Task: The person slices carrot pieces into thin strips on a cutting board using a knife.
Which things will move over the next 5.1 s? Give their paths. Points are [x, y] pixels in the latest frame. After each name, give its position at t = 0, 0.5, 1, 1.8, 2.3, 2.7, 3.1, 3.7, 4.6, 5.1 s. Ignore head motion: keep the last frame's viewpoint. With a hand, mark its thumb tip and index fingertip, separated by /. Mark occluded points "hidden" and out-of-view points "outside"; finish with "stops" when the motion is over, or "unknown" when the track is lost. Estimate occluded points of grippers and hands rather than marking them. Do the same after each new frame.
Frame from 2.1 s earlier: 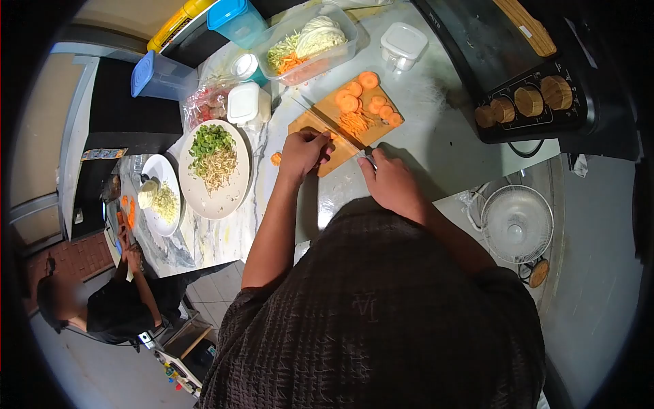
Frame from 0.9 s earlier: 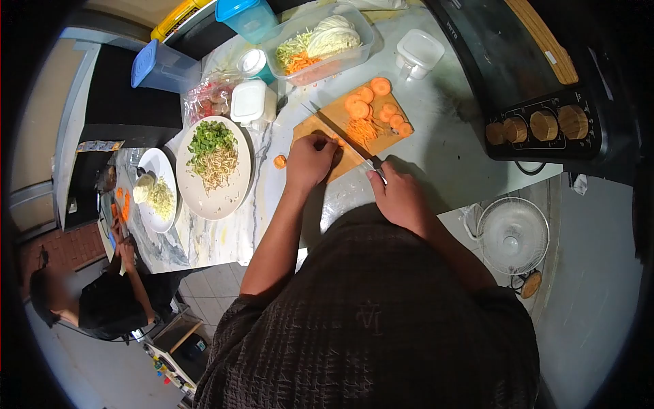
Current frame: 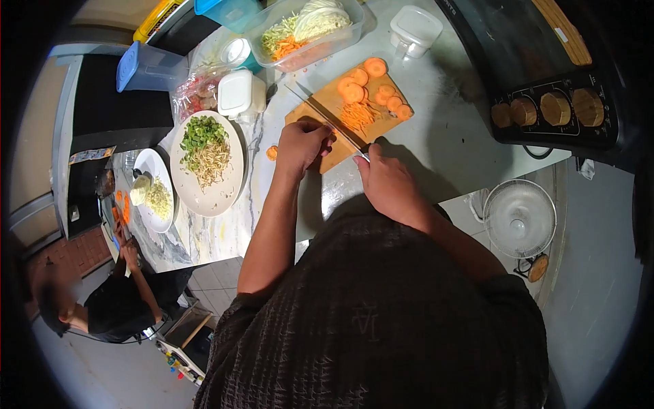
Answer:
kitchen knife: [330, 125] [328, 124] [330, 124] [328, 122] [329, 123] [333, 125] [340, 124] [330, 126] [327, 124] [345, 117]
right hand: [359, 159]/[374, 160] [359, 159]/[374, 156] [360, 158]/[374, 153] [357, 157]/[373, 157] [357, 156]/[375, 155] [366, 160]/[384, 160] [371, 162]/[388, 162] [360, 162]/[376, 162] [360, 157]/[377, 157] [375, 151]/[394, 152]

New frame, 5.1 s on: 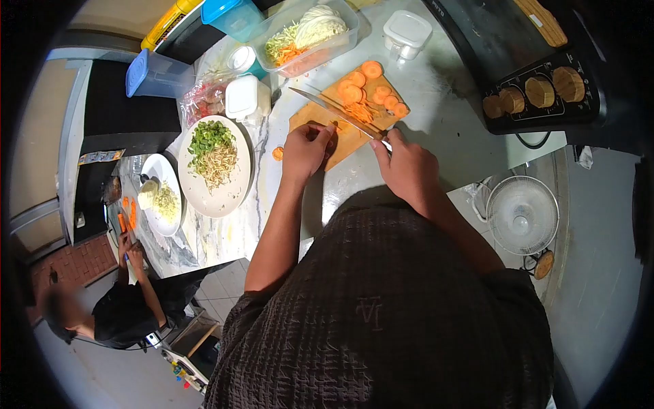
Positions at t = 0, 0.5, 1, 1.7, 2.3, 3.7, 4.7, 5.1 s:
kitchen knife: [345, 116] [360, 126] [363, 130] [360, 133] [359, 132] [338, 126] [333, 127] [328, 124]
round carrot slice: [345, 88] [345, 88] [345, 88] [344, 88] [340, 92] [332, 129] stops
left hand: [331, 128]/[328, 138] [346, 116]/[321, 106] [362, 118]/[331, 105] [356, 114]/[335, 101] [346, 106]/[332, 98] [332, 128]/[331, 135] stops
right hand: [375, 146]/[393, 147] [381, 147]/[397, 143] [379, 150]/[397, 143] [375, 151]/[394, 142] [374, 149]/[391, 139] [371, 156]/[381, 164] [365, 154]/[377, 157] [361, 152]/[374, 155]

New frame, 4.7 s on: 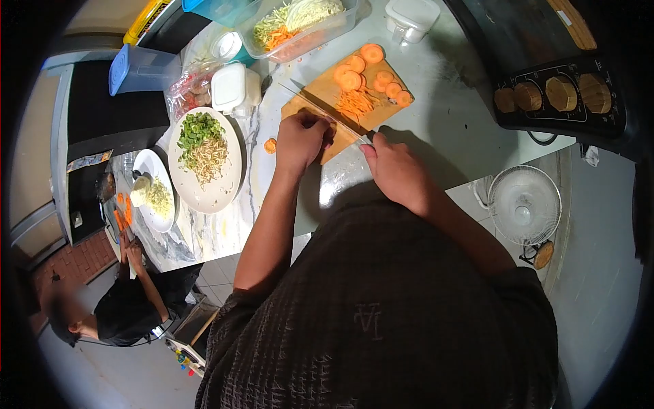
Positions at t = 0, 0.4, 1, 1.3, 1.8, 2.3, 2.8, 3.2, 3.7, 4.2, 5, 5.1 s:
kitchen knife: [329, 118] [323, 114] [330, 112] [333, 112] [329, 114] [327, 118] [324, 114] [329, 116] [335, 121] [350, 114] [351, 111] [347, 109]
left hand: [328, 119]/[328, 127] [328, 120]/[327, 126] [329, 118]/[327, 127] [326, 119]/[327, 128] [326, 120]/[327, 127] [325, 120]/[325, 129] [326, 118]/[326, 128] [326, 119]/[325, 127] [326, 119]/[327, 127] [326, 116]/[313, 122] [322, 99]/[306, 104] [317, 110]/[306, 115]

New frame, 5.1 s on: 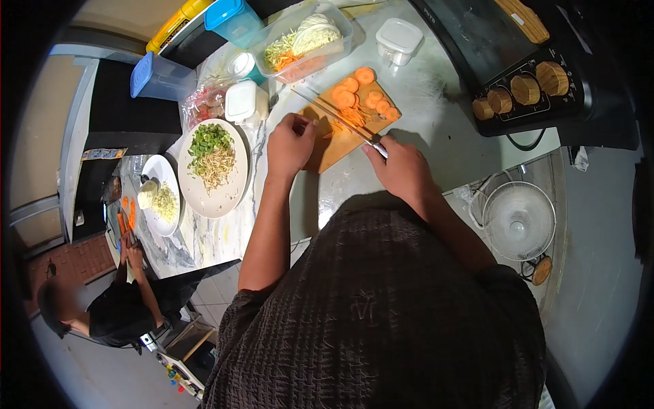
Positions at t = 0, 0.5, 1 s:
left hand: [317, 123]/[307, 128] [326, 139]/[320, 139] [324, 137]/[321, 144]

